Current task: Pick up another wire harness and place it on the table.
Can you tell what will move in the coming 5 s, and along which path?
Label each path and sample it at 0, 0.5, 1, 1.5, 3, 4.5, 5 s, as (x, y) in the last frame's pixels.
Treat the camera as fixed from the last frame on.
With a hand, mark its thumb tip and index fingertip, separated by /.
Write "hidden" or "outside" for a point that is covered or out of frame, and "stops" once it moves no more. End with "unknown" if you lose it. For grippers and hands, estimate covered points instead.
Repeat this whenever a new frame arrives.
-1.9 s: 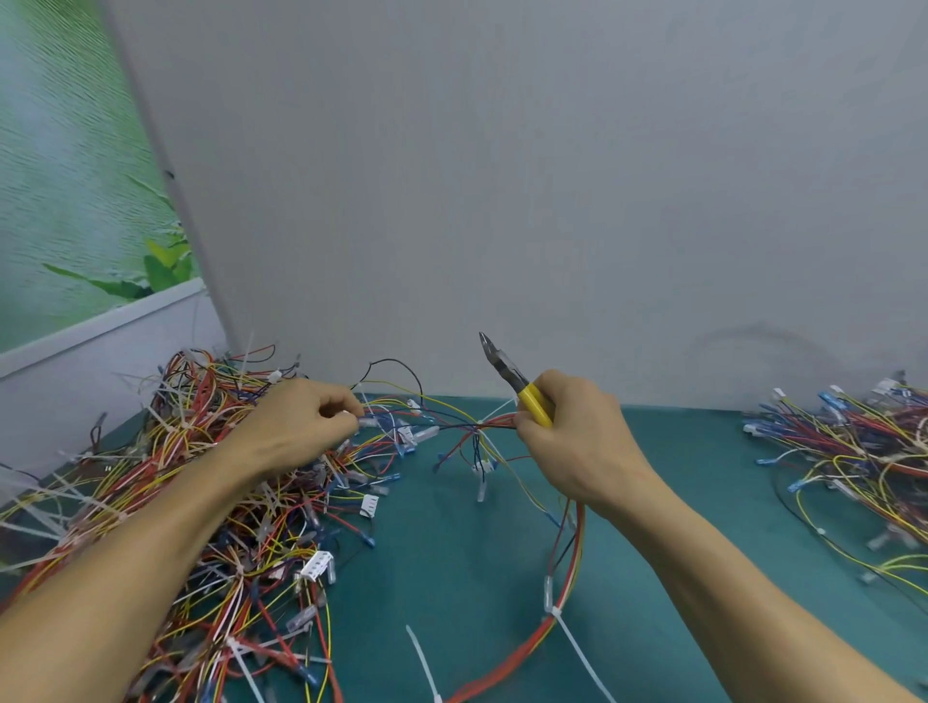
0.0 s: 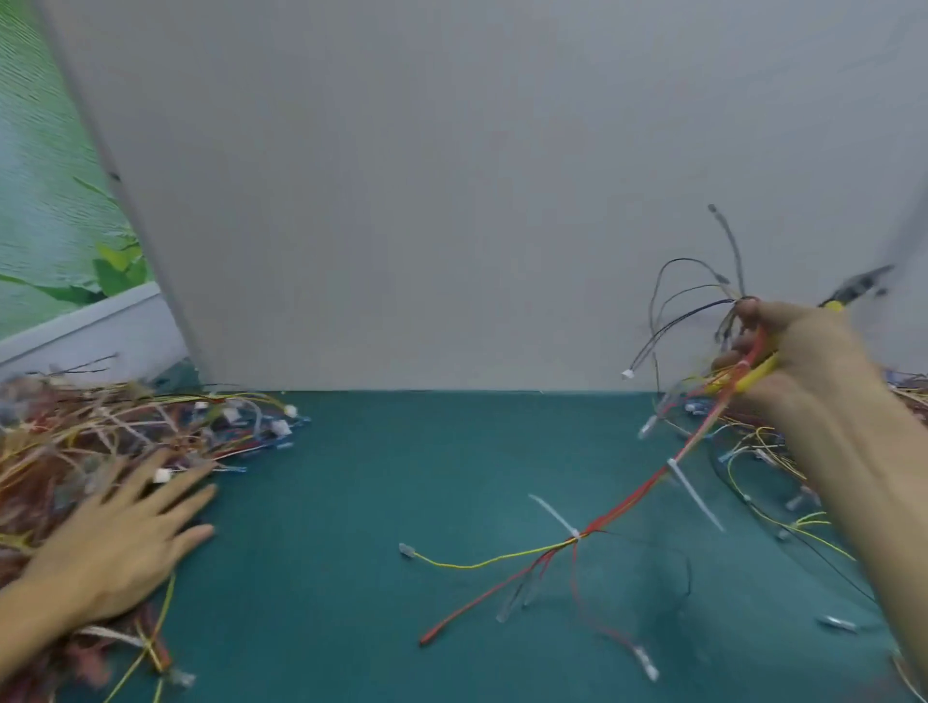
yellow-handled cutting pliers: hidden (730, 347) (773, 583) (678, 478) (666, 515) (669, 539) (669, 537)
multicolored wire harness: hidden (615, 411) (541, 545) (523, 518) (508, 516) (529, 619) (531, 628)

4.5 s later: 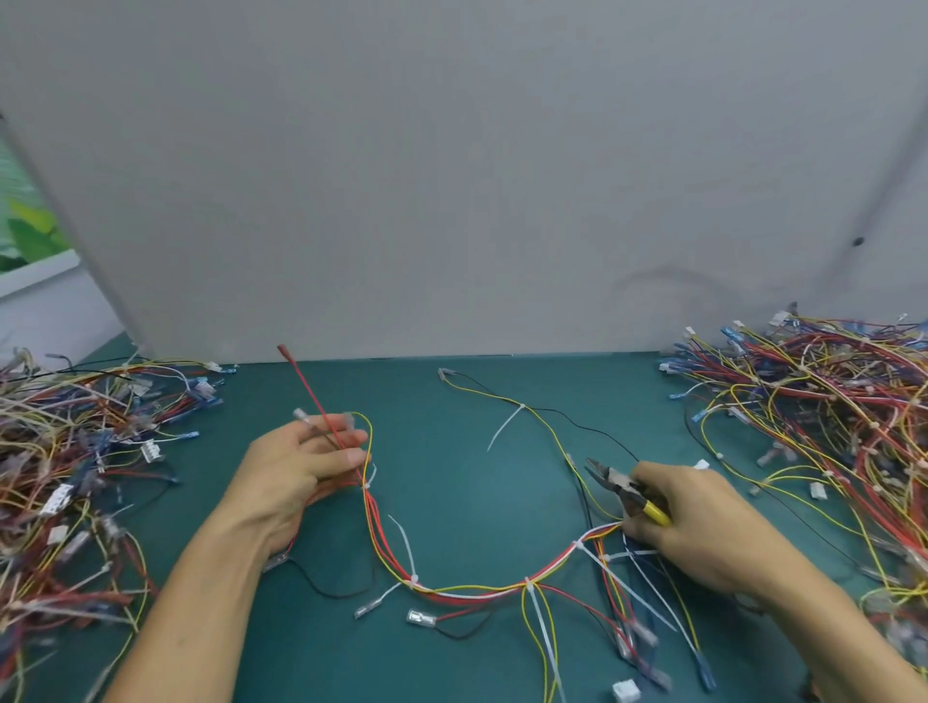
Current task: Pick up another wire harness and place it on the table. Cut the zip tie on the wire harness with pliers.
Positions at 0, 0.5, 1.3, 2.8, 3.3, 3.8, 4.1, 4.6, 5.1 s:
yellow-handled cutting pliers: (642, 503) (642, 501) (688, 457) (690, 451) (671, 488) (684, 451) (676, 459) (697, 462) (683, 525)
multicolored wire harness: (500, 591) (502, 600) (504, 525) (548, 569) (514, 567) (570, 552) (578, 548) (566, 548) (573, 555)
left hand: (360, 456)/(353, 426) (371, 474)/(362, 427) (334, 413)/(312, 380) (547, 572)/(565, 554) (500, 450)/(507, 443) (615, 553)/(613, 528) (600, 538)/(616, 526) (593, 532)/(604, 527) (617, 493)/(618, 492)
right hand: (620, 512)/(639, 509) (615, 515)/(641, 511) (656, 472)/(658, 469) (651, 453)/(665, 455) (641, 501)/(665, 500) (646, 445)/(656, 437) (659, 509)/(670, 420) (683, 477)/(694, 477) (705, 516)/(690, 501)

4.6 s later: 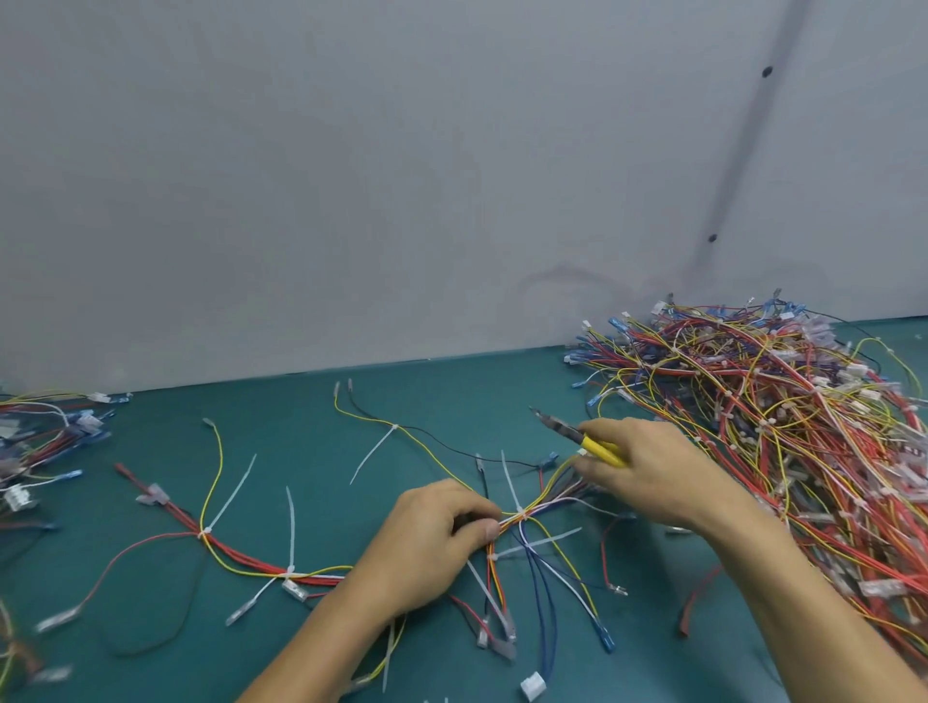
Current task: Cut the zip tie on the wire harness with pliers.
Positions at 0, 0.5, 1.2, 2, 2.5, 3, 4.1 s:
yellow-handled cutting pliers: (584, 441) (579, 500) (568, 499) (569, 504) (557, 477) (434, 442) (443, 433)
multicolored wire harness: (471, 536) (480, 542) (481, 542) (485, 538) (444, 559) (444, 559) (431, 557)
bunch of white zip tie tails: hidden (510, 477) (510, 493) (511, 495) (456, 451) (318, 415) (329, 443)
left hand: (496, 518)/(508, 512) (519, 478)/(521, 478) (504, 484)/(519, 488) (503, 481)/(517, 492) (457, 451)/(471, 446) (326, 442)/(336, 421) (408, 468)/(406, 478)
right hand: (573, 456)/(583, 455) (595, 489)/(585, 478) (586, 488)/(579, 484) (589, 496)/(589, 495) (569, 477)/(575, 469) (439, 446)/(451, 439) (431, 453)/(443, 438)

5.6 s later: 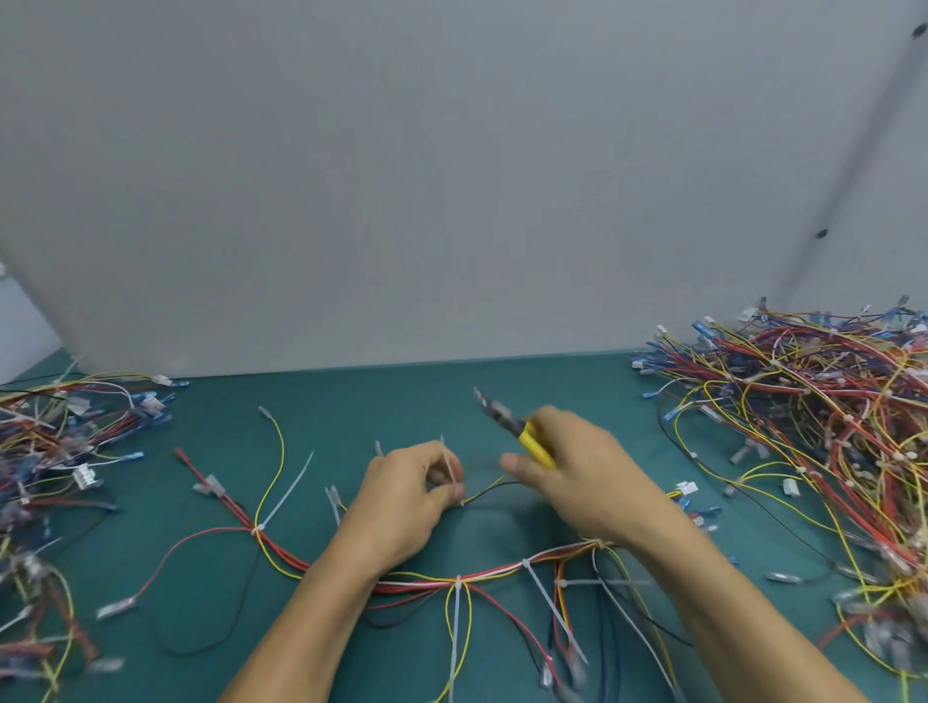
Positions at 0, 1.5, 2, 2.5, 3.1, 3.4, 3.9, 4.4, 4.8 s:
yellow-handled cutting pliers: (522, 435) (506, 507) (507, 506) (506, 508) (572, 430) (567, 475) (606, 514) (643, 490) (617, 585)
multicolored wire harness: (493, 574) (482, 575) (484, 575) (486, 576) (487, 560) (494, 558) (495, 571) (523, 556) (516, 557)
bunch of white zip tie tails: (447, 461) (450, 463) (449, 459) (452, 458) (404, 431) (472, 447) (573, 564) (545, 524) (527, 508)
left hand: (464, 488)/(461, 485) (455, 477)/(456, 491) (457, 471)/(456, 487) (456, 458)/(457, 475) (408, 443)/(418, 428) (478, 487)/(490, 478) (591, 570)/(576, 564) (561, 525)/(558, 547) (552, 528)/(550, 537)
right hand: (497, 452)/(526, 453) (538, 496)/(526, 497) (542, 498)/(531, 497) (545, 502)/(534, 501) (549, 459)/(563, 425) (557, 516)/(587, 500) (610, 557)/(610, 540) (631, 521)/(648, 521) (615, 611)/(671, 617)

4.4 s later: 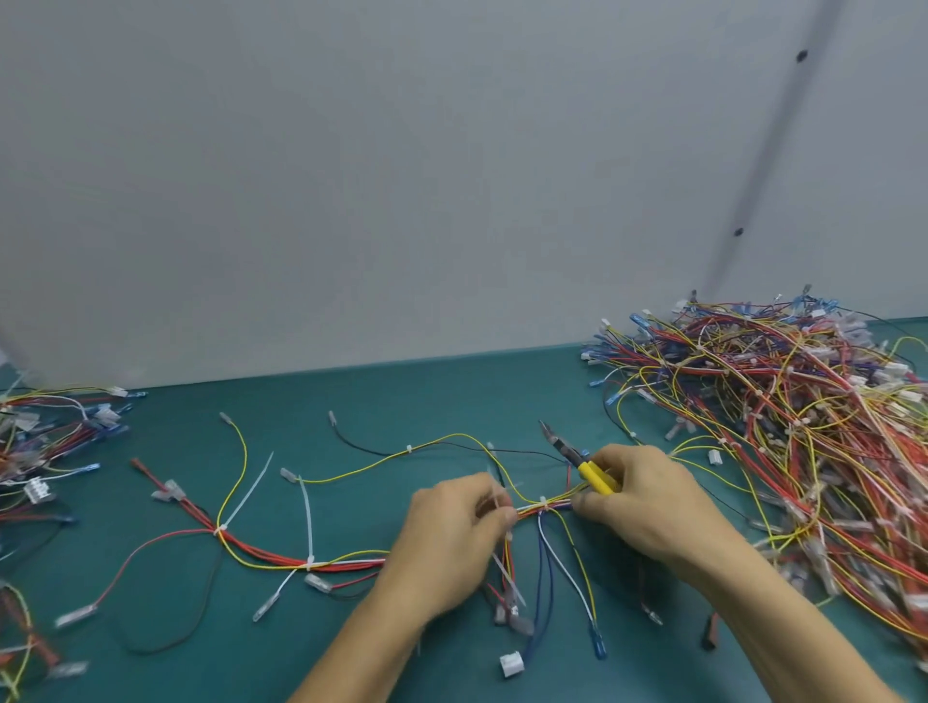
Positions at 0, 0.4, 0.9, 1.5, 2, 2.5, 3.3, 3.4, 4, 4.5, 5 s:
yellow-handled cutting pliers: (584, 465) (558, 547) (562, 579) (553, 576) (552, 580) (550, 583) (563, 524) (558, 497) (535, 497) (544, 526) (539, 527)
multicolored wire harness: (478, 533) (473, 535) (479, 534) (477, 532) (477, 533) (477, 533) (451, 541) (451, 541) (467, 527) (455, 553) (457, 554)
bunch of white zip tie tails: (497, 502) (481, 489) (481, 485) (481, 489) (484, 492) (483, 494) (415, 482) (416, 483) (474, 521) (448, 496) (449, 498)
left hand: (512, 502)/(508, 521) (504, 506)/(501, 513) (507, 505)/(502, 512) (510, 507)/(502, 516) (515, 512)/(505, 519) (515, 512)/(505, 519) (424, 458)/(449, 467) (420, 461)/(446, 464) (492, 518)/(492, 515) (473, 517)/(469, 529) (473, 517)/(471, 531)
right hand: (575, 494)/(589, 493) (556, 570)/(603, 571) (563, 606)/(599, 596) (550, 599)/(586, 592) (552, 595)/(581, 588) (550, 591)/(562, 578) (568, 550)/(606, 547) (565, 519)/(593, 514) (539, 512)/(559, 508) (571, 547)/(583, 524) (566, 526)/(558, 513)

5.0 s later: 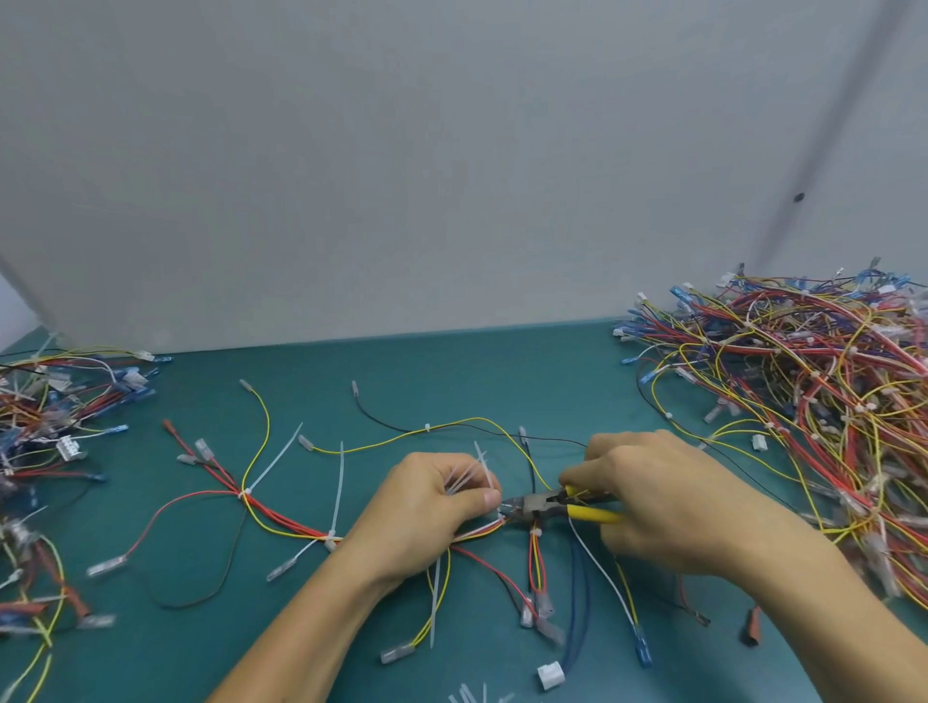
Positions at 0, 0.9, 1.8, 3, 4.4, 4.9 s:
yellow-handled cutting pliers: (566, 507) (562, 509) (560, 514) (563, 452) (518, 495) (529, 523)
multicolored wire harness: (478, 530) (479, 533) (477, 535) (474, 523) (477, 529) (460, 535)
bunch of white zip tie tails: (471, 473) (472, 472) (474, 468) (401, 427) (440, 495) (425, 485)
left hand: (496, 494)/(494, 508) (497, 488)/(495, 499) (500, 482)/(493, 498) (415, 445)/(429, 431) (459, 510)/(458, 511) (446, 497)/(440, 520)
right hand: (595, 508)/(587, 493) (596, 502)/(582, 497) (588, 509)/(592, 511) (567, 453)/(564, 438) (515, 504)/(531, 505) (553, 515)/(558, 519)

